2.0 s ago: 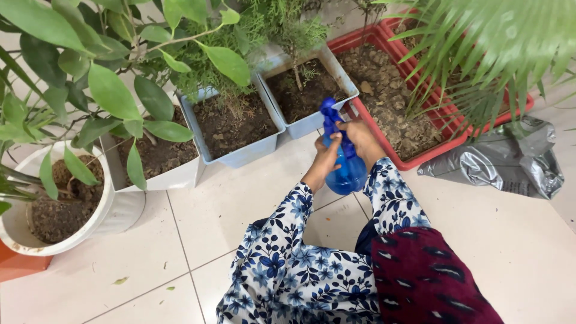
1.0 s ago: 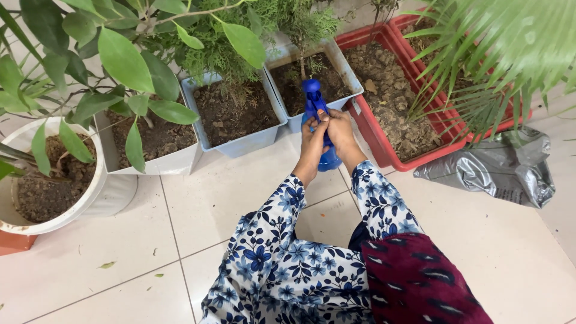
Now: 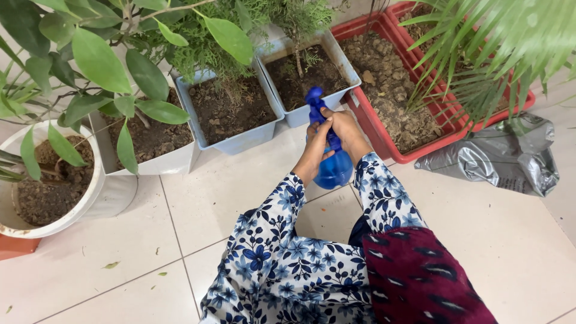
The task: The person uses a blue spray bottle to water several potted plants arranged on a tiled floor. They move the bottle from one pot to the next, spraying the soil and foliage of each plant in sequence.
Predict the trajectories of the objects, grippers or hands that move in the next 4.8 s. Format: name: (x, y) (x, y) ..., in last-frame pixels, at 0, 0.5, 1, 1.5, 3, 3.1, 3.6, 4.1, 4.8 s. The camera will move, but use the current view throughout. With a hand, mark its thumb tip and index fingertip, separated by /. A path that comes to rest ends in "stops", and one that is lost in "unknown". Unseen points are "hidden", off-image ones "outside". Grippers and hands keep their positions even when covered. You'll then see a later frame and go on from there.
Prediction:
blue spray bottle: (328, 144) (341, 138) (348, 125) (331, 122) (338, 146) (340, 143) (349, 136) (340, 124) (327, 128)
left hand: (329, 119)/(321, 122) (339, 125)/(332, 126) (344, 129)/(335, 127) (342, 126)/(335, 124) (344, 131)/(336, 128) (344, 130)/(337, 128) (346, 130)/(337, 128) (347, 131)/(338, 128) (336, 129)/(326, 126)
right hand: (323, 109)/(322, 119) (350, 101)/(342, 105) (353, 101)/(349, 103) (336, 101)/(330, 106) (334, 116)/(335, 121) (336, 116)/(336, 119) (350, 107)/(347, 113) (343, 101)/(339, 109) (324, 110)/(321, 114)

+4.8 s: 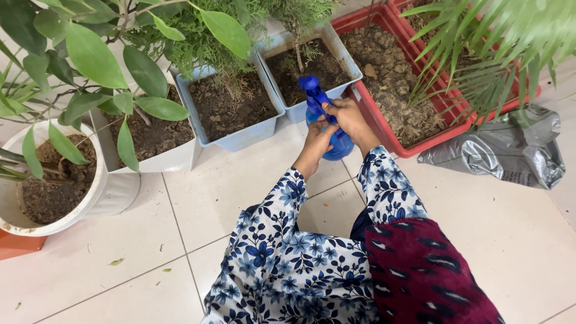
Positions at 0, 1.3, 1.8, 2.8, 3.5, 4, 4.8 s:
blue spray bottle: (327, 123) (346, 134) (336, 139) (334, 132) (346, 132) (340, 115) (335, 120)
left hand: (336, 124)/(326, 121) (343, 127)/(342, 127) stops
right hand: (324, 105)/(321, 109) (348, 98)/(344, 106) (327, 109)/(327, 115) (327, 107)/(328, 113) (343, 99)/(342, 108) (343, 92)/(338, 98) (335, 95)/(332, 103)

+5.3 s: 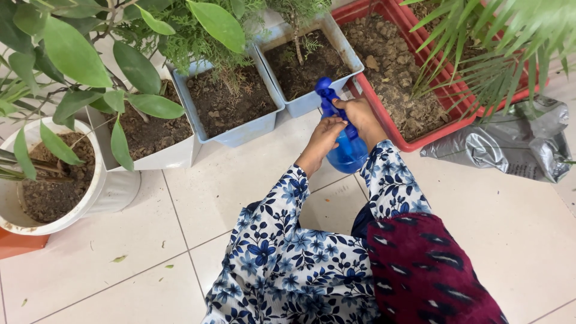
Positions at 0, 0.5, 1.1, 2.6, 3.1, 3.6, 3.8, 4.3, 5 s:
blue spray bottle: (341, 132) (334, 119) (337, 129) (335, 116) (344, 120) (339, 124) (332, 128) (334, 120) (343, 123)
right hand: (335, 101)/(336, 109) (331, 99)/(329, 103) (330, 103)/(330, 107) (331, 96)/(329, 99) (341, 94)/(340, 101) (332, 100)/(331, 107) (323, 104)/(324, 110) (329, 94)/(327, 103) (339, 93)/(337, 102)

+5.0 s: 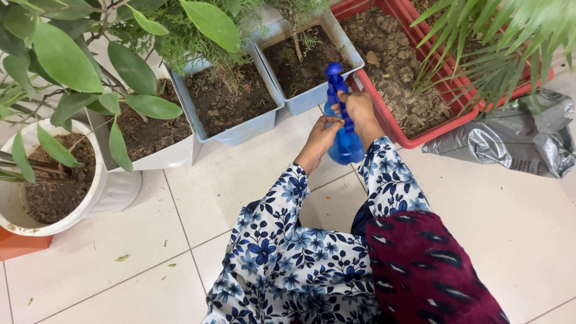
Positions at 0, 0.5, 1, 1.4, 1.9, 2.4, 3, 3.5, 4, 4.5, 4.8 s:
blue spray bottle: (342, 121) (346, 112) (333, 110) (338, 117) (335, 117) (334, 120) (335, 124) (332, 124) (305, 128) (302, 133) (325, 122)
left hand: (341, 123)/(340, 121) (342, 122)/(339, 121) (342, 121)/(330, 115) (343, 122)/(336, 118) (339, 111)/(333, 110) (341, 113)/(334, 112) (337, 111)/(331, 113) (337, 110)/(323, 112) (313, 105)/(315, 113) (319, 110)/(320, 113) (335, 114)/(333, 112)
right hand: (338, 90)/(336, 99) (345, 85)/(341, 93) (333, 87)/(330, 94) (335, 89)/(333, 98) (337, 83)/(331, 97) (336, 90)/(330, 98) (328, 91)/(328, 106) (323, 96)/(324, 110) (305, 97)/(307, 113) (303, 105)/(304, 110) (357, 77)/(341, 91)

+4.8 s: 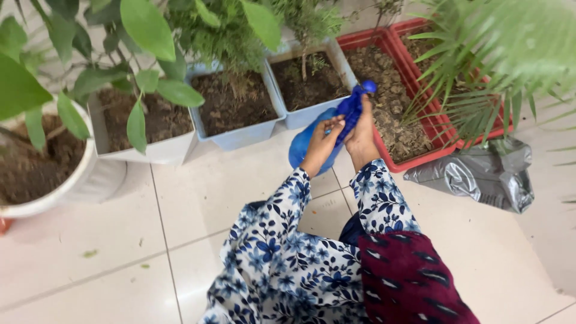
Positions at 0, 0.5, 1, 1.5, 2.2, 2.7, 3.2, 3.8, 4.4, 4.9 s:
blue spray bottle: (329, 131) (343, 111) (359, 109) (362, 105) (357, 116) (353, 115) (355, 112) (357, 114) (359, 113) (359, 107)
left hand: (341, 124)/(338, 122) (329, 123)/(333, 115) (355, 123)/(356, 111) (360, 113)/(358, 109) (357, 123)/(343, 123) (364, 128)/(344, 122) (364, 125)/(347, 121) stops

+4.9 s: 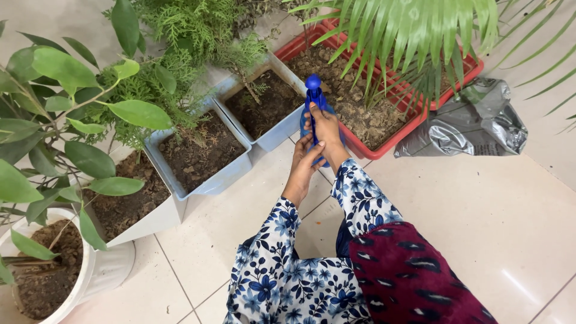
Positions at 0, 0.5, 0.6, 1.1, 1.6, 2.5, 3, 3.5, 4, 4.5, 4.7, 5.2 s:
blue spray bottle: (315, 121) (321, 121) (323, 121) (339, 133) (346, 140) (328, 129) (311, 130) (321, 155) (329, 151) (316, 124) (317, 129) (316, 141)
left hand: (320, 141)/(312, 136) (322, 142)/(315, 136) (321, 142)/(315, 136) (324, 143)/(321, 136) (328, 145)/(325, 137) (328, 146)/(325, 138) (324, 146)/(323, 140) (324, 144)/(325, 144) (322, 141)/(324, 141) (319, 141)/(322, 140) (318, 142)/(321, 140) (327, 286)/(334, 287)
right hand: (312, 103)/(307, 117) (325, 99)/(316, 111) (327, 98)/(317, 110) (346, 102)/(335, 110) (363, 109)/(349, 113) (345, 99)/(335, 108) (315, 104)/(309, 118) (333, 110)/(326, 117) (350, 111)/(338, 116) (324, 99)/(315, 110) (321, 101)/(313, 110) (321, 104)/(315, 115)

